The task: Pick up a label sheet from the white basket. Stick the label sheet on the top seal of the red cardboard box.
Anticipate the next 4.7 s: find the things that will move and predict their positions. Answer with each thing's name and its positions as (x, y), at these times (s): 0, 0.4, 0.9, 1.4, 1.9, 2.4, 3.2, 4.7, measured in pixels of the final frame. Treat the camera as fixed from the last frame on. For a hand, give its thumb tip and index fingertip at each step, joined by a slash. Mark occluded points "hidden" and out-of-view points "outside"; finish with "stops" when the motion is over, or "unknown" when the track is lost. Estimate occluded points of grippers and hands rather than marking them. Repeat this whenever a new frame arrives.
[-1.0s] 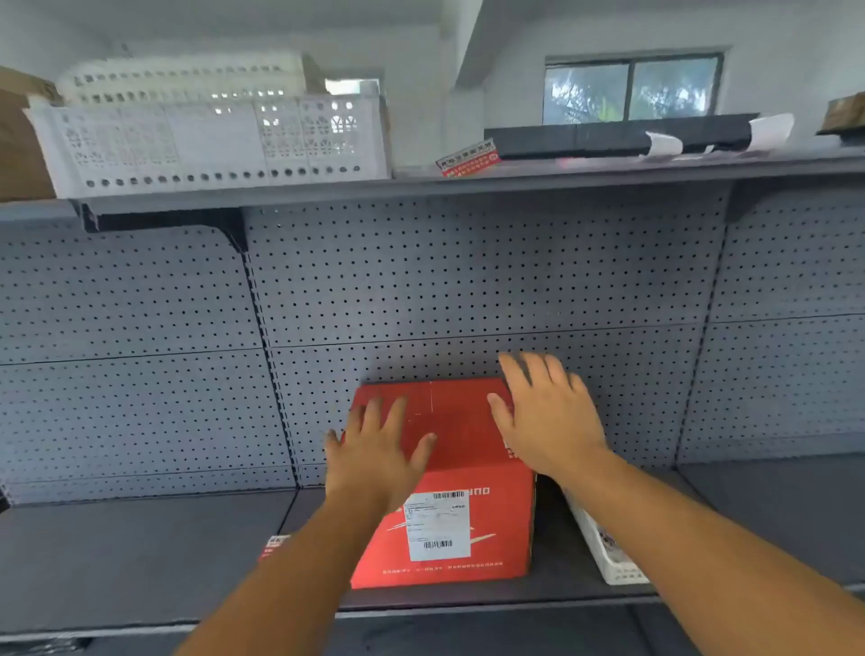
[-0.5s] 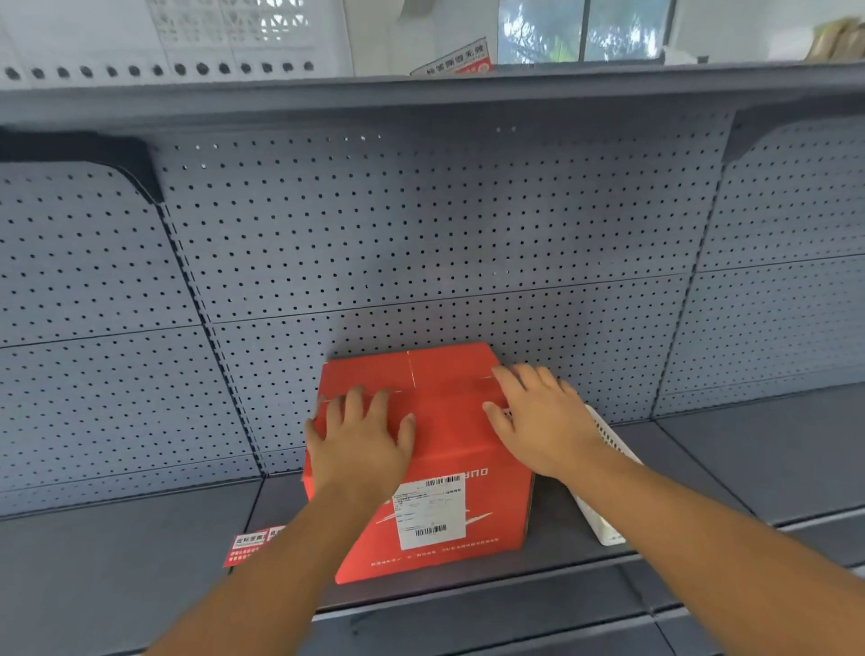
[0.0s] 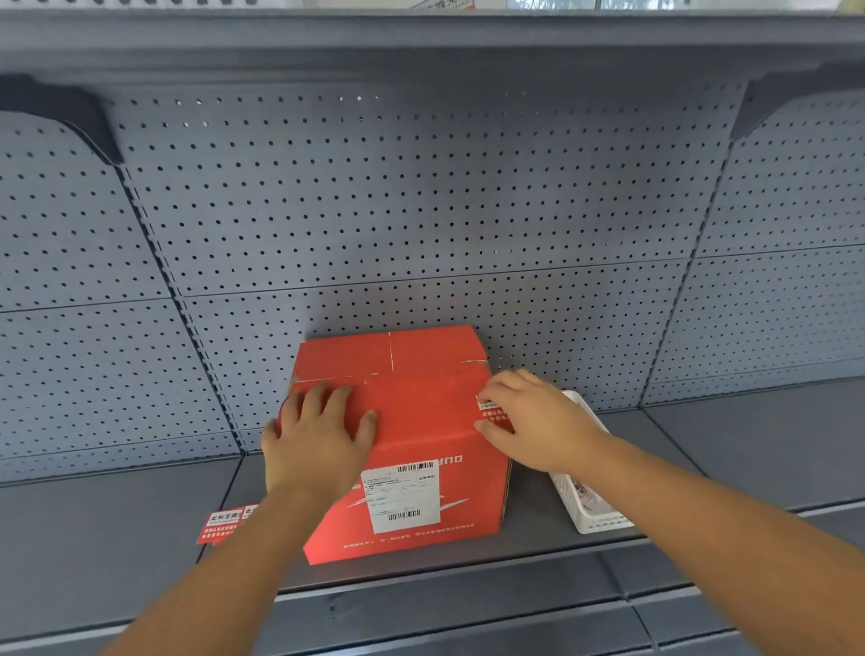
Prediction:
red and white label sticker: (492, 410) (496, 409) (491, 403) (506, 400) (525, 401) (531, 408) (564, 397) (388, 342)
left hand: (370, 408)/(346, 386) (370, 410)/(347, 386) (369, 411)/(346, 385) (369, 410)/(346, 385) (369, 411)/(347, 385) (367, 412)/(346, 387) (367, 413)/(346, 391) (365, 343)/(378, 354)
right hand: (478, 421)/(480, 398) (485, 421)/(487, 411) (496, 406)/(507, 418) (524, 388)/(525, 401) (550, 394)/(557, 413) (562, 407)/(560, 423) (571, 381)/(568, 398) (416, 334)/(416, 345)

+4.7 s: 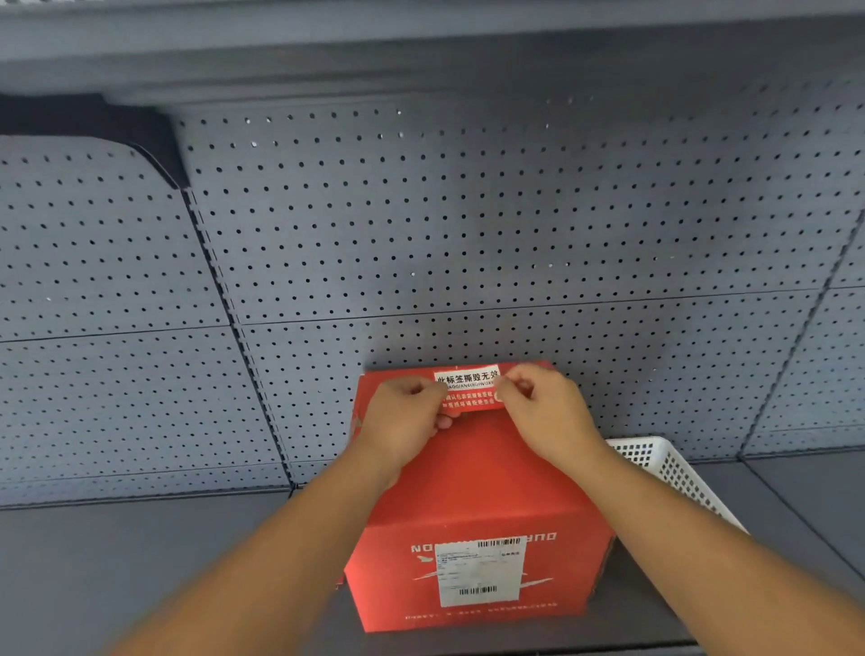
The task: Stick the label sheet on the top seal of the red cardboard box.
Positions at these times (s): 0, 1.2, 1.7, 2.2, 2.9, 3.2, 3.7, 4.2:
red and white label sticker: (468, 388) (466, 405) (466, 411) (468, 414) (475, 415) (470, 411) stops
left hand: (439, 388)/(454, 401) (436, 393)/(430, 422) (437, 400)/(425, 424) (436, 408)/(423, 417) (458, 417)/(468, 405) (458, 420)/(450, 399) (460, 445)/(465, 409) (440, 432)/(437, 437)
right hand: (497, 379)/(497, 392) (488, 392)/(504, 414) (487, 396)/(507, 417) (492, 401)/(500, 403) (491, 414)/(469, 398) (495, 417)/(485, 399) (490, 435)/(467, 411) (505, 429)/(491, 424)

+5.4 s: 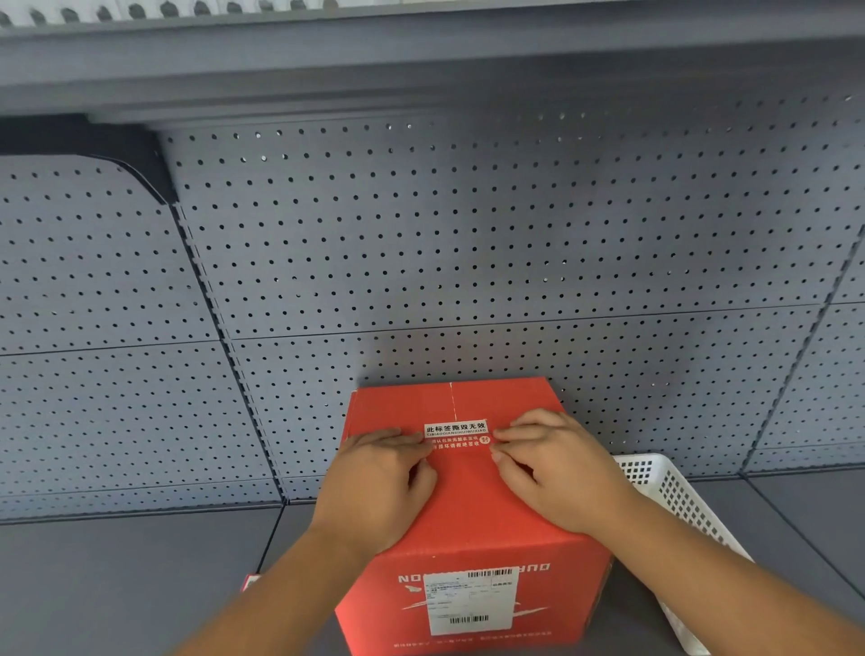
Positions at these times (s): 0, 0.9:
left hand: (424, 464)/(430, 450) (442, 481)/(429, 439)
right hand: (498, 453)/(493, 455) (514, 474)/(504, 447)

